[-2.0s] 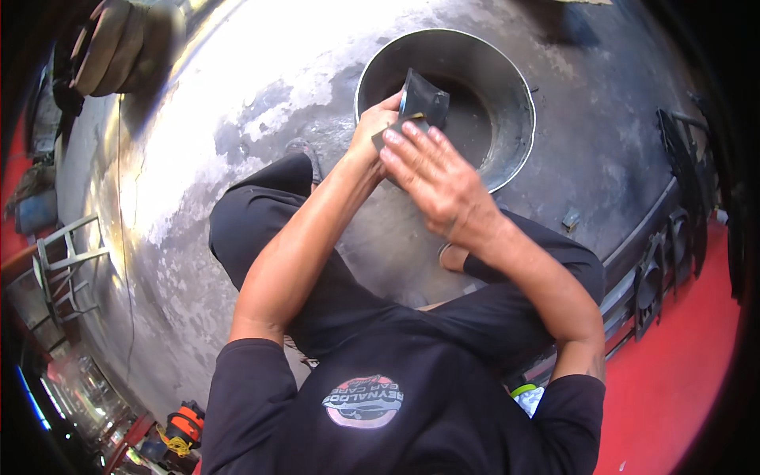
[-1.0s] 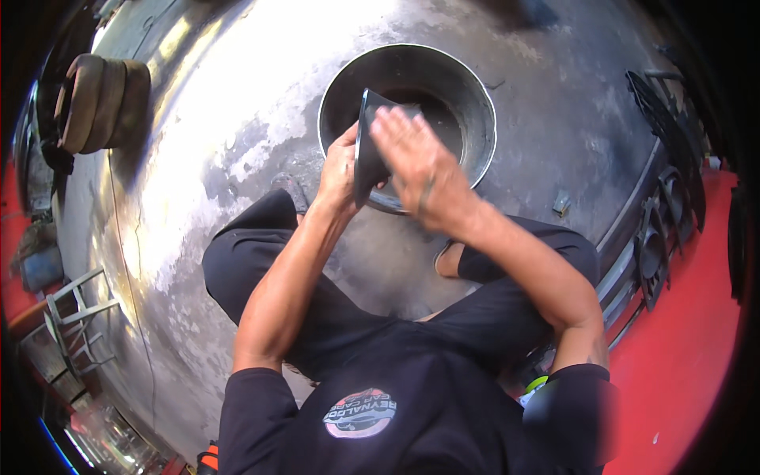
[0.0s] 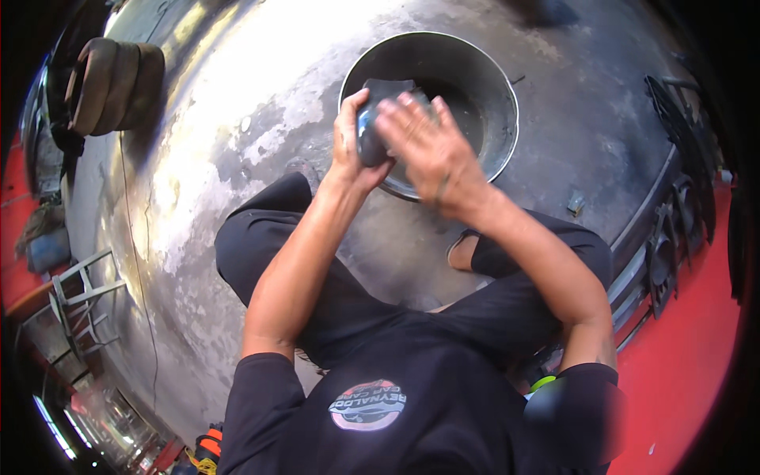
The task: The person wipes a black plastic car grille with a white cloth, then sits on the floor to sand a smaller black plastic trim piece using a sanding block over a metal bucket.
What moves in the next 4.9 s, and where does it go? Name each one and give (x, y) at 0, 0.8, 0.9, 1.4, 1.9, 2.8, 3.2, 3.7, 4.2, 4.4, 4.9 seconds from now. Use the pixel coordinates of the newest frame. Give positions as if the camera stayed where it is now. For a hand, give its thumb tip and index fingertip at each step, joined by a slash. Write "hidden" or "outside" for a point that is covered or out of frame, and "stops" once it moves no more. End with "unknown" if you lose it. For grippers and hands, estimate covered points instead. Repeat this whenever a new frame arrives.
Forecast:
black plastic trim piece: (375, 119) (382, 120) (393, 115) (381, 123) (389, 119) (400, 111) (389, 106) (394, 121) (394, 117) (384, 111) (383, 114)
dark sandpaper piece: (408, 100) (408, 96) (424, 80) (403, 77) (409, 75) (415, 95) (407, 145) (402, 81) (415, 102) (402, 123) (407, 147)
left hand: (360, 91)/(392, 96) (365, 90)/(397, 92) (372, 94)/(398, 101) (361, 96)/(406, 94) (376, 105)/(406, 96) (429, 142)/(402, 64) (407, 135)/(403, 70) (406, 144)/(405, 83) (411, 142)/(398, 77) stops
right hand: (401, 159)/(385, 119) (414, 148)/(397, 109) (425, 132)/(410, 94) (419, 126)/(411, 78) (423, 128)/(413, 81) (418, 137)/(414, 82) (417, 155)/(411, 99) (415, 144)/(409, 91) (418, 147)/(415, 92) (414, 158)/(409, 100) (418, 158)/(407, 97)

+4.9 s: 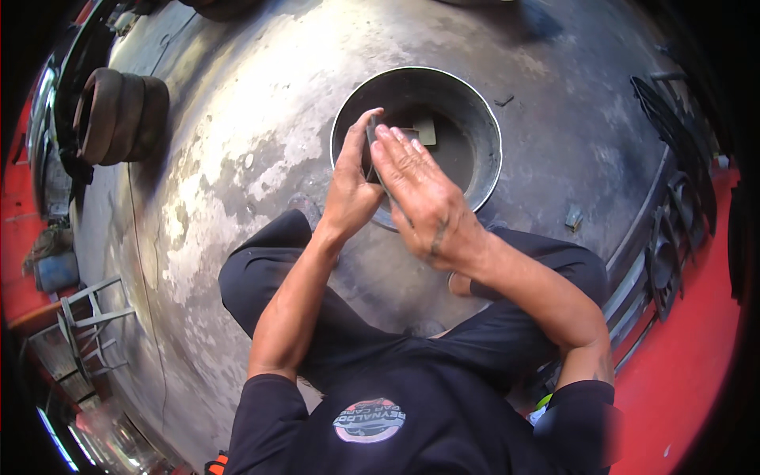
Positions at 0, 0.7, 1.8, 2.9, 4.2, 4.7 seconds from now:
black plastic trim piece: (369, 152) (379, 154) (374, 164) (343, 144) (371, 160) (364, 170)
dark sandpaper piece: (389, 184) (399, 147) (369, 131) (359, 165) (383, 133) (394, 126)
left hand: (395, 178)/(381, 113) (396, 179)/(379, 115) (400, 186)/(385, 117) (305, 122)/(350, 120) (344, 116)/(352, 105) (346, 119)/(373, 116)
right hand: (401, 193)/(386, 137) (407, 182)/(396, 133) (407, 179)/(385, 131) (377, 218)/(355, 181) (383, 168)/(384, 124) (370, 186)/(373, 137)

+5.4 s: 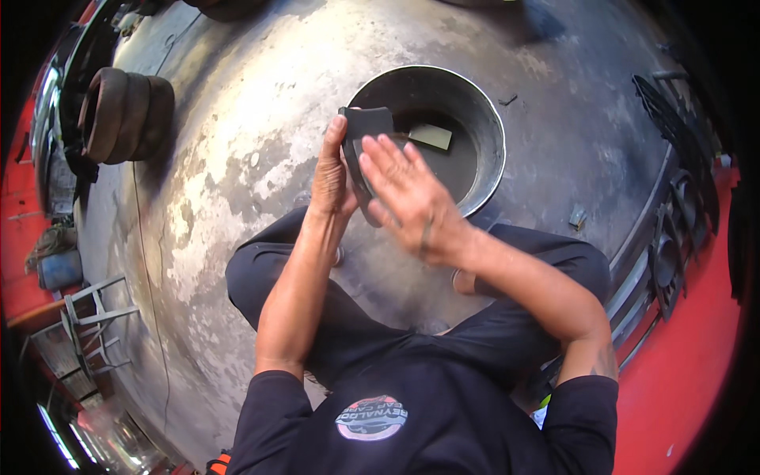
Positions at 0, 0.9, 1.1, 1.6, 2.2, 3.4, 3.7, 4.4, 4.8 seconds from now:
black plastic trim piece: (362, 145) (366, 172) (364, 167) (384, 183) (372, 143) (355, 134) (365, 157) (356, 141) (357, 151)
dark sandpaper piece: (389, 141) (394, 139) (395, 139) (385, 140) (396, 131) (373, 154) (391, 124) (365, 168) (374, 152)
left hand: (344, 122)/(365, 115) (350, 124)/(373, 120) (352, 126)/(378, 122) (371, 132)/(380, 116) (407, 178)/(373, 109) (330, 116)/(358, 114) (338, 115)/(365, 115) (332, 114)/(360, 118) (320, 118)/(353, 114)
right hand: (374, 201)/(372, 152) (376, 191)/(376, 144) (375, 198)/(373, 152) (391, 162)/(387, 119) (412, 165)/(395, 122) (378, 211)/(362, 166) (381, 183)/(368, 143) (387, 222)/(361, 184) (398, 180)/(375, 129)

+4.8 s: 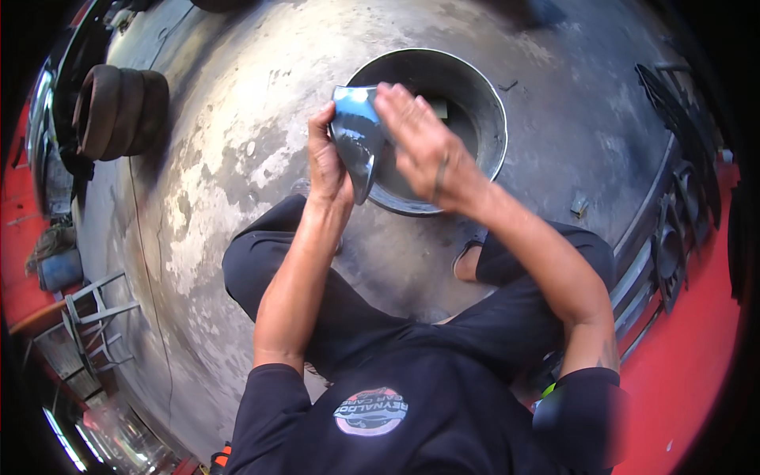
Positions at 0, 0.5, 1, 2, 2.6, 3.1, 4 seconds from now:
black plastic trim piece: (356, 137) (345, 136) (356, 140) (385, 140) (373, 144) (364, 159) (370, 162)
dark sandpaper piece: (375, 137) (387, 116) (371, 121) (367, 172) (365, 172) (383, 118) (400, 100)
left hand: (318, 103)/(352, 99) (317, 110)/(359, 101) (324, 101)/(359, 100) (374, 110)/(381, 116) (368, 110)/(377, 118) (350, 104)/(380, 113) (345, 108)/(380, 109)
right hand: (399, 166)/(375, 113) (395, 177)/(369, 127) (402, 173)/(369, 134) (406, 225)/(363, 211) (415, 218)/(368, 196) (408, 185)/(371, 145) (375, 171)/(372, 122)

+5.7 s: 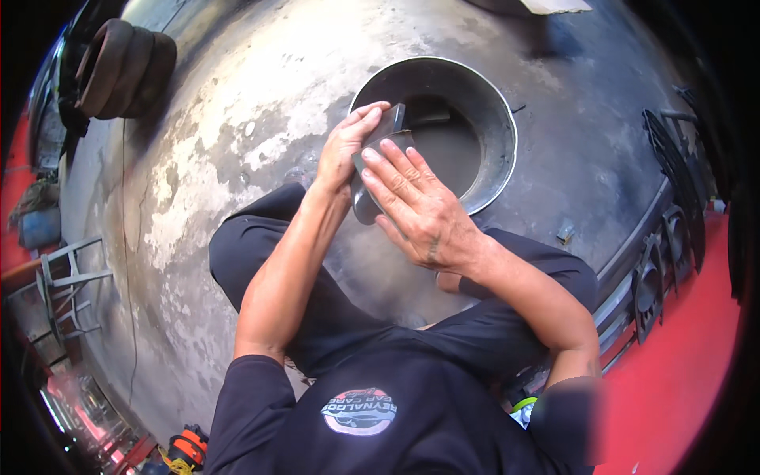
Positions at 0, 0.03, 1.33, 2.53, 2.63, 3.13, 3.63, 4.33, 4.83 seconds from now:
black plastic trim piece: (378, 140) (376, 141) (376, 163) (390, 136) (390, 134) (394, 142) (399, 111) (400, 134) (385, 112)
dark sandpaper piece: (380, 147) (378, 144) hidden (408, 128) (408, 126) (412, 133) (417, 121) (416, 111) (416, 118)
left hand: (377, 110)/(387, 105) (377, 108)/(387, 104) (341, 97)/(384, 99) (407, 145)/(385, 106) (407, 145)/(385, 106) (405, 153)/(391, 126) (400, 151)/(386, 124) (405, 154)/(392, 129) (390, 145)/(374, 116)
right hand: (382, 220)/(370, 174) (386, 208)/(374, 163) (392, 180)/(389, 142) (420, 161)/(416, 126) (421, 160)/(418, 125) (419, 168)/(413, 121) (406, 179)/(408, 124) (416, 162)/(415, 108) (397, 190)/(401, 130)

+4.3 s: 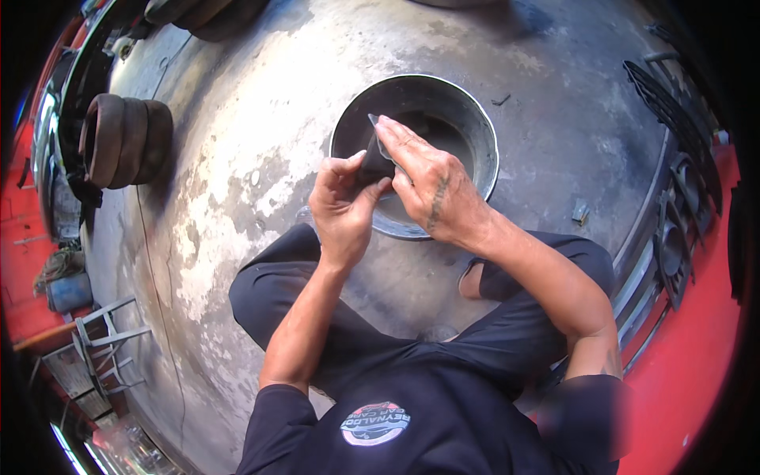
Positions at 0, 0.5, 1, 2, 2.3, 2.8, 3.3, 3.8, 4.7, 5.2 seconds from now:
black plastic trim piece: (373, 165) (354, 147) (353, 151) (357, 155) (360, 165) (356, 174) (366, 173) (353, 182) (348, 155) (356, 195)
dark sandpaper piece: (381, 140) (383, 147) (382, 147) (372, 149) (375, 147) (362, 134) (371, 126) (368, 150) (354, 177) (362, 132)
left hand: (383, 182)/(364, 162) (368, 177)/(345, 154) (368, 176)/(346, 154) (362, 175)/(339, 155) (357, 173)/(332, 152) (333, 166)/(322, 140) (338, 147)/(345, 132) (336, 151)/(360, 146) (327, 154)/(352, 147) (342, 160)/(362, 155)
right hand: (393, 188)/(379, 137) (381, 218)/(370, 163) (384, 212)/(375, 156) (386, 198)/(376, 148) (399, 178)/(384, 139) (396, 198)/(365, 141) (383, 177)/(374, 132) (365, 215)/(352, 172) (369, 223)/(352, 180) (376, 197)/(367, 155)

